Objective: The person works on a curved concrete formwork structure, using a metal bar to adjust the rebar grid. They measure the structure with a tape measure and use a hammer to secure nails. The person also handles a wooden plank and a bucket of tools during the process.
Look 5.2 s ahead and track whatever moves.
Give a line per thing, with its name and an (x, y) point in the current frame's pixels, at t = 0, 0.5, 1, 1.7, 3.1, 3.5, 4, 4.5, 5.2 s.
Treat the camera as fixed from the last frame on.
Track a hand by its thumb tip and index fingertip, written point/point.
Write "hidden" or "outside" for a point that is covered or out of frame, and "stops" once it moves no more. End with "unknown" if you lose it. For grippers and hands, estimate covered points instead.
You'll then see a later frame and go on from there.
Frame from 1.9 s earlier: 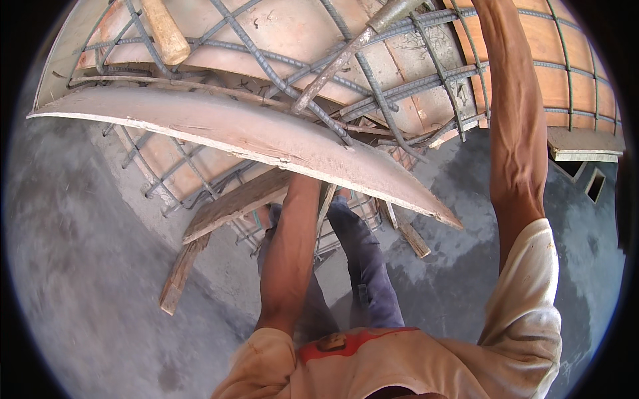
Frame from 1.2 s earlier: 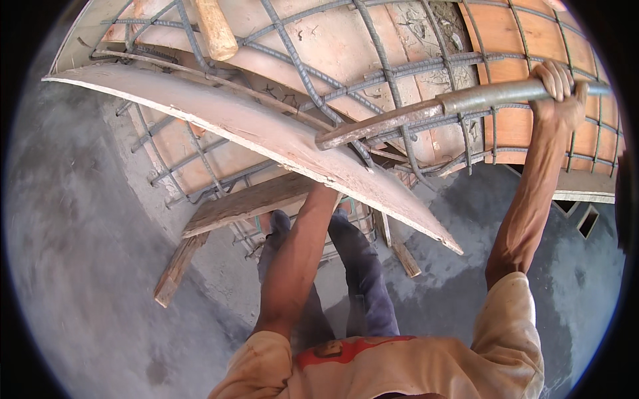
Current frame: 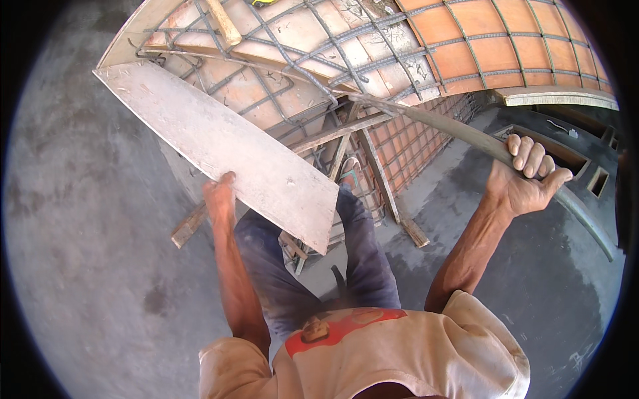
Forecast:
long metal pipe bar: (484, 143) (432, 179) (372, 253) (278, 231) (293, 187) (308, 185) (304, 184) stops
left hand: (231, 172)/(231, 173) (286, 179)/(248, 167) (336, 168)/(340, 173) (290, 297)/(286, 280) (277, 288)/(285, 305) (298, 297)/(304, 311) (289, 286)/(296, 301) (285, 281)/(290, 295) (287, 282)/(289, 294)
right hand: (571, 180)/(538, 186) (506, 198)/(475, 211) (409, 252)/(404, 224) (273, 131)/(279, 145) (289, 189)/(282, 213) (303, 193)/(296, 218) (298, 188)/(292, 211) (288, 203)/(290, 201) (307, 184)/(285, 205)

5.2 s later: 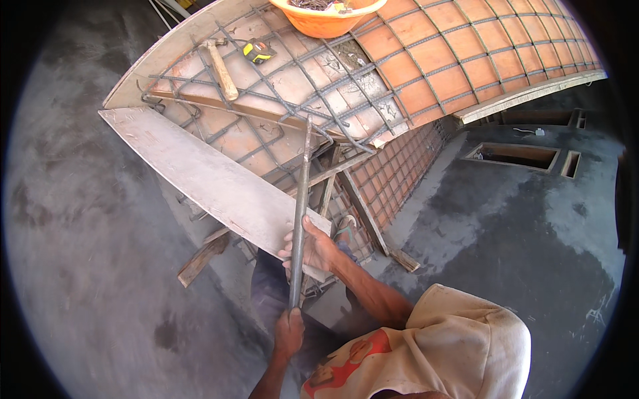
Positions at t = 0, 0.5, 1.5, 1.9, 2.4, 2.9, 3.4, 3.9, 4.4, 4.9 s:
long metal pipe bar: (301, 214) (304, 216) (309, 218) (310, 217) (301, 219) (292, 219) (284, 217) (273, 217) (280, 215) (281, 216)
left hand: (296, 308)/(299, 321) (299, 313)/(288, 310) (295, 320)/(281, 314) (296, 316)/(285, 314) (289, 317)/(283, 319) (286, 310)/(277, 304) (279, 304)/(272, 299) (282, 306)/(265, 301) (296, 311)/(273, 304) (289, 308)/(267, 302)
right hand: (307, 217)/(288, 238) (305, 223)/(290, 233) (334, 68)/(335, 70) (336, 59)/(341, 59) (358, 81)/(357, 88) (343, 145)/(344, 139) (326, 181)/(326, 176) (338, 178)/(338, 177) (347, 154)/(348, 151) (348, 142)/(350, 135)

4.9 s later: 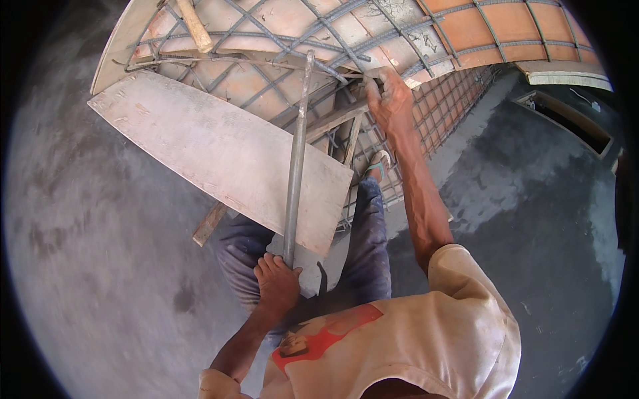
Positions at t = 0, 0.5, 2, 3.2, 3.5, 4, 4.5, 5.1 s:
left hand: (300, 271)/(278, 264) (297, 273)/(276, 263) (291, 266)/(270, 256) (329, 182)/(324, 182) (329, 87)/(333, 85) (341, 82)/(337, 77) (342, 94)/(341, 86) (330, 100)/(340, 85)
right hand: (370, 84)/(372, 76) (359, 70)/(362, 63) (359, 71)/(361, 67) (374, 74)/(371, 64) (368, 75)/(364, 61) (357, 73)/(353, 64) (353, 92)/(350, 82) (347, 91)/(350, 87)

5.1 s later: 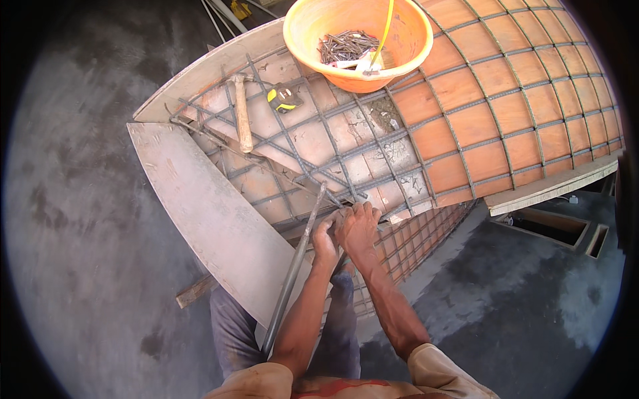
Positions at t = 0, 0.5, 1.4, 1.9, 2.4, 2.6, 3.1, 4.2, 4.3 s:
left hand: (328, 221)/(338, 209) (345, 213)/(342, 209) (332, 222)/(332, 215) (329, 204)/(341, 201) (308, 270)/(313, 259) (276, 289)/(276, 275) (259, 297)/(258, 285) (263, 303)/(251, 292) (259, 302)/(243, 288)
right hand: (344, 217)/(346, 215) (351, 210)/(355, 206) (349, 219)/(351, 215) (339, 216)/(346, 214) (338, 209)/(336, 208) (341, 209)/(341, 208) (336, 214)/(346, 215) (293, 239)/(287, 249) (292, 239)/(286, 249)

